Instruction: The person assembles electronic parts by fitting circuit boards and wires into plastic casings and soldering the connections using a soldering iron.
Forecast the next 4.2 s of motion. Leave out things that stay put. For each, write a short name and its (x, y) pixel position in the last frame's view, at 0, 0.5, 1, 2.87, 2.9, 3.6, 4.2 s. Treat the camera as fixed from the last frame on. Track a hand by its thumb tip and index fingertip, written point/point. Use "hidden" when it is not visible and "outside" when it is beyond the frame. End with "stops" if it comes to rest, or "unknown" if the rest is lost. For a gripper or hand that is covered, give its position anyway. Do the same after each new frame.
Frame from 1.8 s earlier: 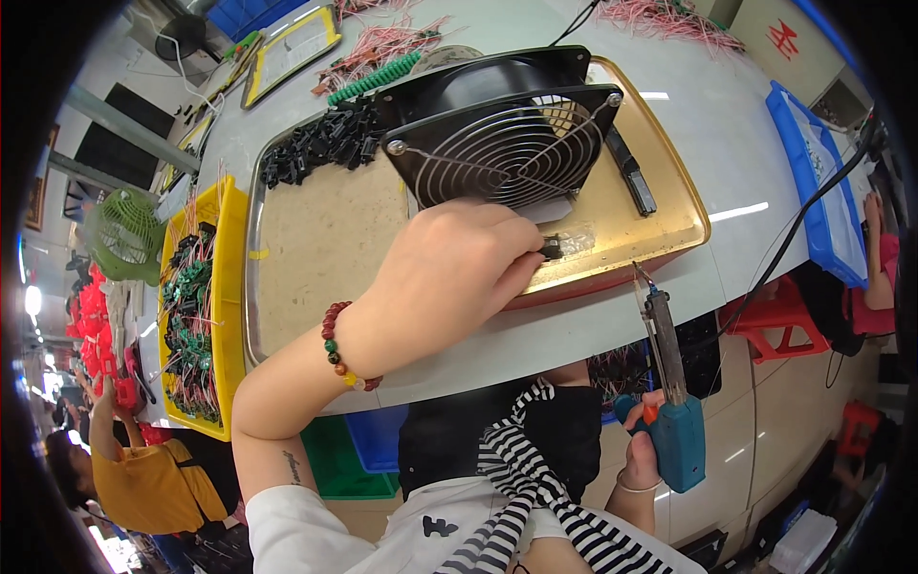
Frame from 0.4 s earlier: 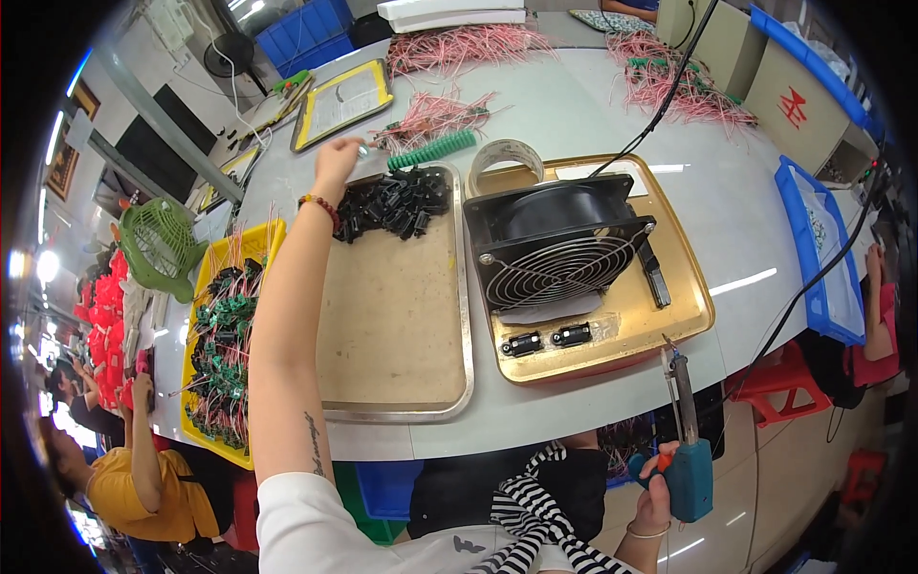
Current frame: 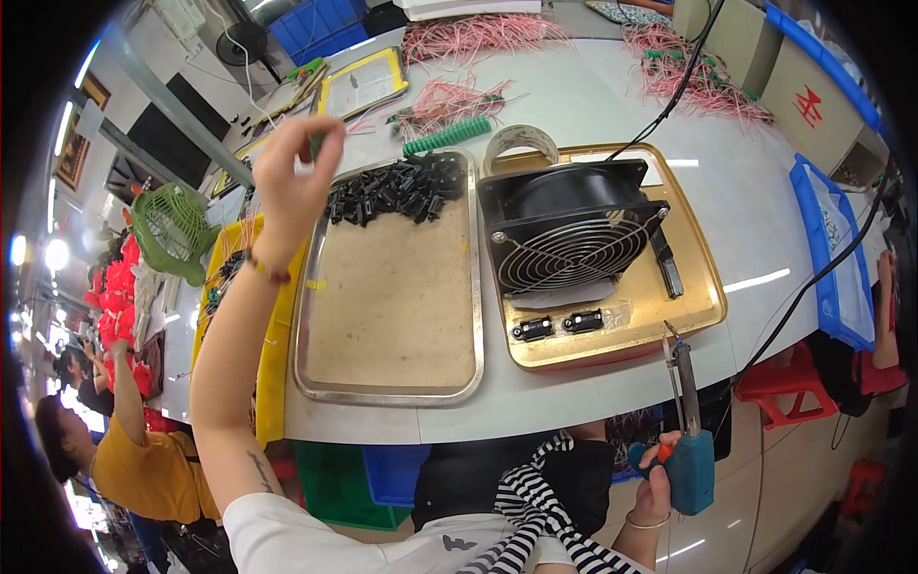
teal soldering gun: (691, 433) (695, 436) (698, 434) (655, 454) (654, 454) (637, 454) (638, 450)
green circuit board with wires: (316, 143) (367, 301) (393, 348) (522, 349) (521, 349) (522, 357) hidden
left hand: (327, 130)/(325, 122) (387, 340)/(390, 327) (383, 368)/(380, 358) (513, 331)/(502, 327) stops
right hand: (652, 468)/(687, 433) (657, 474)/(674, 437) (659, 473)/(677, 435) (610, 488)/(635, 453) (608, 488)/(632, 453) (597, 482)/(613, 466) (598, 482)/(614, 462)

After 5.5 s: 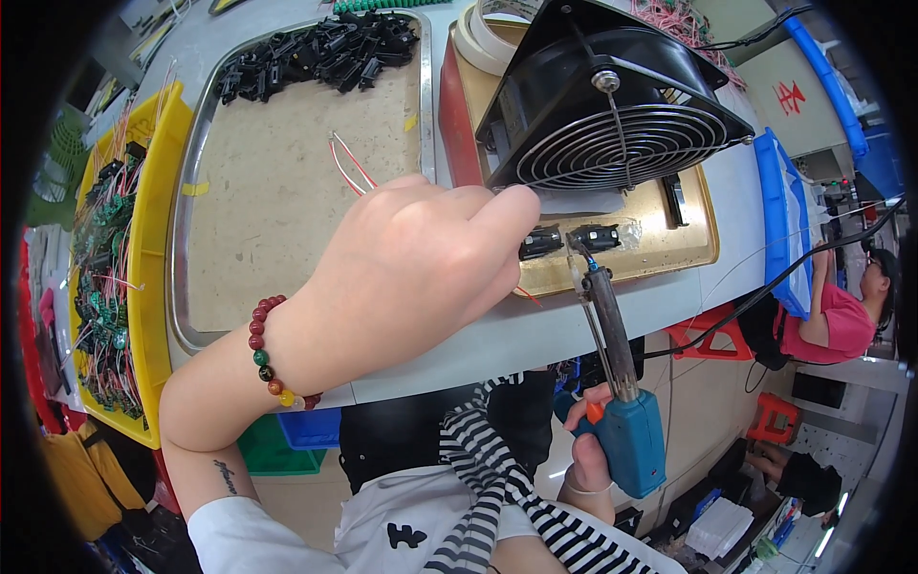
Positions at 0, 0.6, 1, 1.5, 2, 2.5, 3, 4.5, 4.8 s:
teal soldering gun: (625, 395) (637, 396) (633, 397) (612, 399) (610, 396) (610, 394) (606, 395) (616, 390) (618, 391)
green circuit board with wires: (518, 288) (347, 123) (402, 143) (477, 175) (479, 170) (479, 168) (474, 168) hidden (475, 169)
left hand: (501, 238)/(490, 241) (471, 277)/(488, 255) (467, 273)/(487, 250) (479, 257)/(471, 241) stops
right hand: (579, 434)/(596, 393) (586, 441)/(608, 391) (583, 440)/(602, 393) (574, 434)/(596, 409) (570, 433)/(597, 404) (569, 431)/(596, 402) (561, 428)/(588, 403) (579, 426)/(598, 405) (577, 429)/(597, 403)

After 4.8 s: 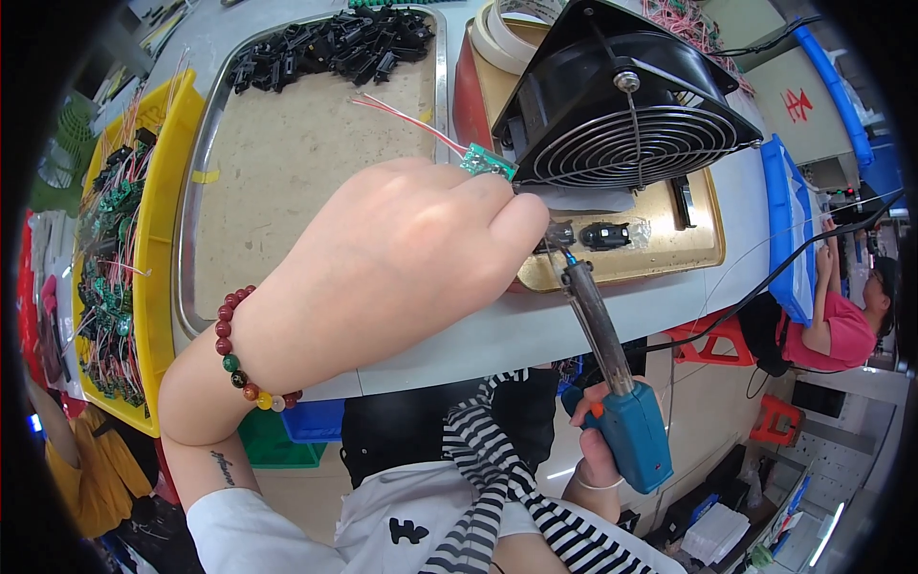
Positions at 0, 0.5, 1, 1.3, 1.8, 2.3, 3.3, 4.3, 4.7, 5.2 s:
teal soldering gun: (622, 389) (642, 390) (651, 388) (652, 388) (650, 378) (674, 358) (665, 353) (675, 351) (676, 368) (674, 363)
green circuit board with wires: (489, 164) (487, 164) (489, 164) (491, 159) (462, 246) (120, 81) hidden hidden hidden hidden
green circuit board with wires: hidden hidden hidden hidden hidden hidden hidden outside outside (287, 178)
black plastic casing: (556, 235) (556, 235) (556, 235) (556, 235) (556, 235) (199, 101) hidden hidden hidden hidden
left hand: (478, 248)/(488, 230) (480, 247)/(490, 229) (484, 248)/(491, 231) (493, 250)/(498, 224) (482, 281)/(465, 231) (122, 91)/(129, 110) (71, 179)/(66, 197) (341, 11)/(336, 5) outside (307, 174)/(319, 161)
right hand: (581, 426)/(601, 400) (591, 434)/(611, 390) (601, 434)/(627, 383) (597, 434)/(630, 382) (615, 425)/(633, 380) (634, 403)/(649, 354) (624, 400)/(638, 354) (643, 395)/(652, 352) (641, 407)/(651, 367) (638, 401)/(646, 360)

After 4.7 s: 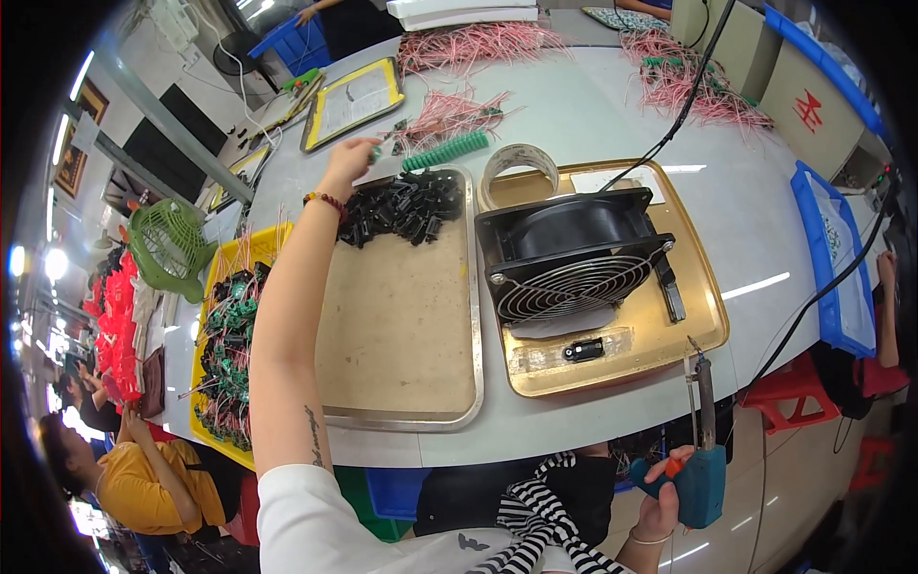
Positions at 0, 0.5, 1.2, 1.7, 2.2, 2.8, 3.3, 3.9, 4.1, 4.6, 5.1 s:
teal soldering gun: (706, 445) (702, 441) (708, 449) (715, 445) (713, 450) (714, 460) (709, 459) (708, 463) stops
green circuit board with wires: (374, 154) (370, 323) (419, 351) (396, 370) (482, 391) (553, 384) (549, 380) (552, 397) (549, 398) (544, 394) (539, 383)
left hand: (369, 145)/(381, 143) (383, 320)/(388, 313) (426, 328)/(391, 339) (419, 395)/(387, 378) (498, 415)/(484, 408) (561, 404)/(578, 399) (559, 400)/(578, 396) (561, 419)/(586, 389) (575, 426)/(594, 406) (571, 421)/(597, 394) (561, 401)/(586, 391)
right hand: (667, 485)/(685, 447) (663, 480)/(677, 442) (666, 487)/(685, 451) (669, 483)/(688, 450) (667, 488)/(689, 455) (671, 495)/(694, 458) (661, 495)/(689, 454) (659, 499)/(686, 460) stops

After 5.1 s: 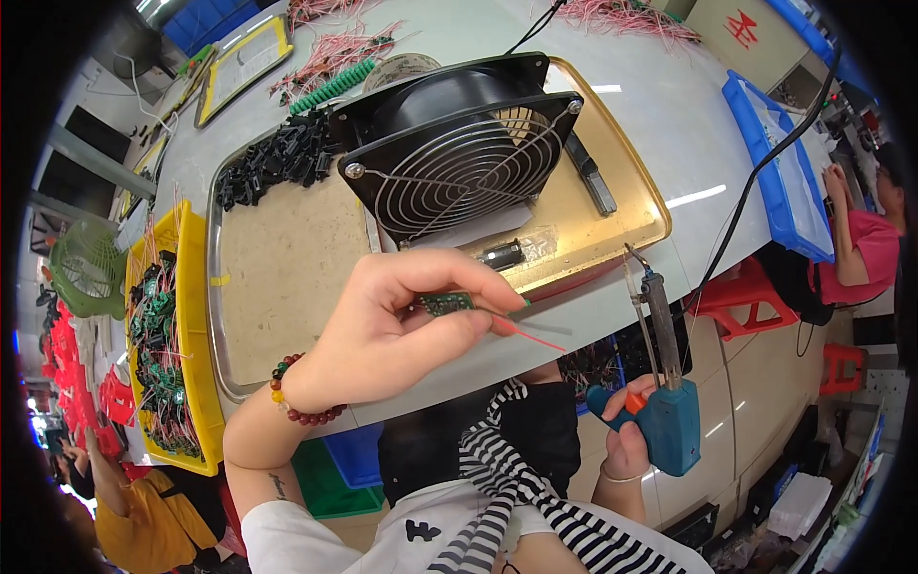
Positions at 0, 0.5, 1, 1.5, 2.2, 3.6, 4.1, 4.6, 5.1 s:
teal soldering gun: (671, 382) (656, 381) (627, 385) (622, 385) (624, 382) (631, 380) (634, 380) (638, 386) (634, 389)
green circuit board with wires: (448, 303) (441, 288) (444, 282) (445, 281) (451, 279) (456, 277) (455, 275) (497, 305) (502, 305)
left hand: (478, 320)/(508, 304) (465, 271)/(468, 259) (460, 273)/(462, 259) (463, 270)/(457, 262) (465, 269)/(458, 262) (465, 269)/(460, 261) (468, 269)/(464, 256) (447, 294)/(460, 280) (453, 280)/(455, 277)
right hand: (628, 427)/(646, 377) (614, 427)/(633, 381) (586, 427)/(602, 387) (582, 425)/(596, 393) (581, 427)/(595, 406) (583, 432)/(606, 381) (586, 433)/(609, 383) (589, 438)/(610, 389) (588, 433)/(606, 394)

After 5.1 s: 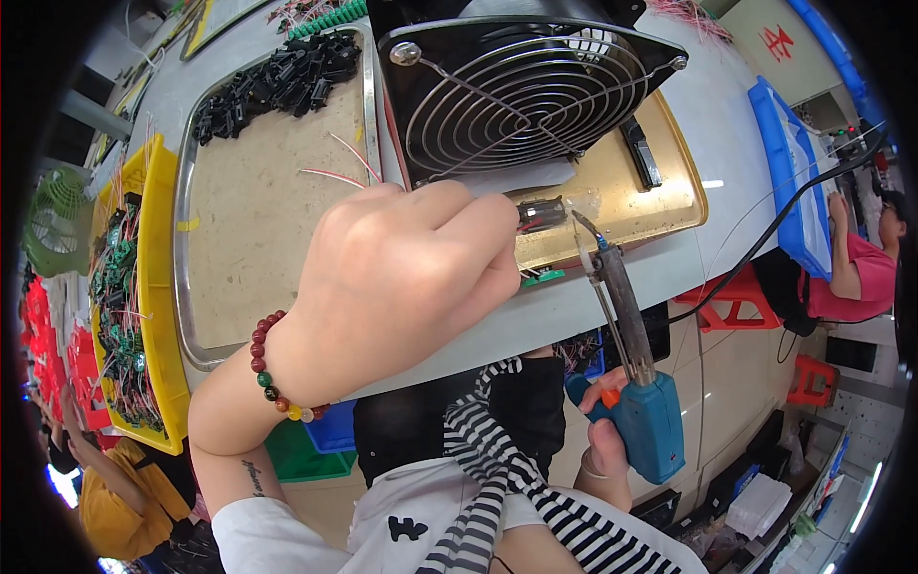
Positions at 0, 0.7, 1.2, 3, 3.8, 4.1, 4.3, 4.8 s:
teal soldering gun: (643, 376) (620, 369) (617, 369) (644, 366) (668, 346) (665, 329) (657, 323) (646, 324)
black plastic casing: (541, 214) (541, 214) (541, 214) (541, 214) (294, 258) (184, 293) (88, 238) hidden
left hand: (470, 237)/(476, 234) (462, 243)/(473, 235) (463, 247)/(476, 236) (462, 247)/(469, 241) (484, 302)/(455, 283) (126, 301)/(136, 285) (57, 212)/(66, 203) (103, 240)/(108, 261)
right hand: (592, 419)/(612, 378) (576, 412)/(605, 377) (572, 409)/(602, 383) (598, 418)/(618, 366) (628, 400)/(641, 352) (630, 383)/(642, 335) (625, 381)/(635, 334) (607, 375)/(628, 339)

